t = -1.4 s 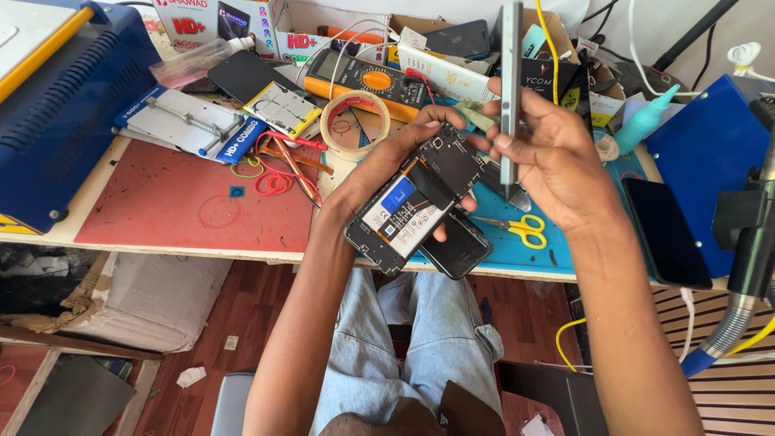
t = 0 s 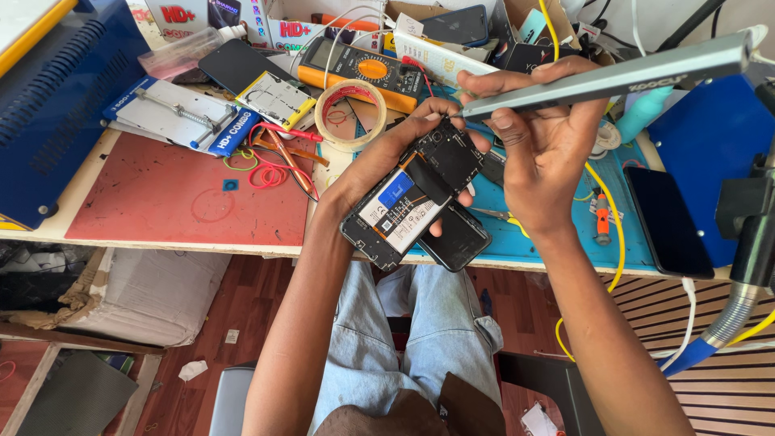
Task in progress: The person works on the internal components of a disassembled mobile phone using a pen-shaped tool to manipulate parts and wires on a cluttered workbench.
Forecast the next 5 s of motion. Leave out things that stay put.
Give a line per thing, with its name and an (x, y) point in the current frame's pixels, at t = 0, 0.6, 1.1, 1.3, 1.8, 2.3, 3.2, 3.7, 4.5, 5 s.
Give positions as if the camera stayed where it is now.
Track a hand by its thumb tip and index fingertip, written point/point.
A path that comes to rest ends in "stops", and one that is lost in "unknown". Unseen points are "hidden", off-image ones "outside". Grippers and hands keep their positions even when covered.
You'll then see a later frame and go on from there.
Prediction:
disassembled phone with exposed battery: (412, 194) (413, 194) (411, 195) (411, 194) (408, 195) (408, 195) (367, 143) (370, 146) (375, 147) (413, 163)
gray pen-shaped electric screwdriver: (599, 82) (589, 86) (581, 80) (579, 74) (570, 67) (567, 68) (451, 178) (449, 182) (456, 174) (497, 93)
left hand: (436, 108)/(460, 117) (436, 110)/(460, 117) (435, 105)/(467, 127) (432, 105)/(466, 133) (429, 105)/(460, 131) (429, 105)/(460, 134) (327, 74)/(369, 77) (330, 73)/(372, 81) (333, 73)/(378, 75) (389, 74)/(460, 83)
right hand: (495, 110)/(540, 81) (487, 113)/(529, 88) (485, 108)/(523, 83) (479, 104)/(518, 77) (467, 102)/(507, 71) (467, 105)/(501, 74) (461, 206)/(461, 190) (464, 214)/(465, 198) (463, 202)/(478, 196) (470, 129)/(481, 124)

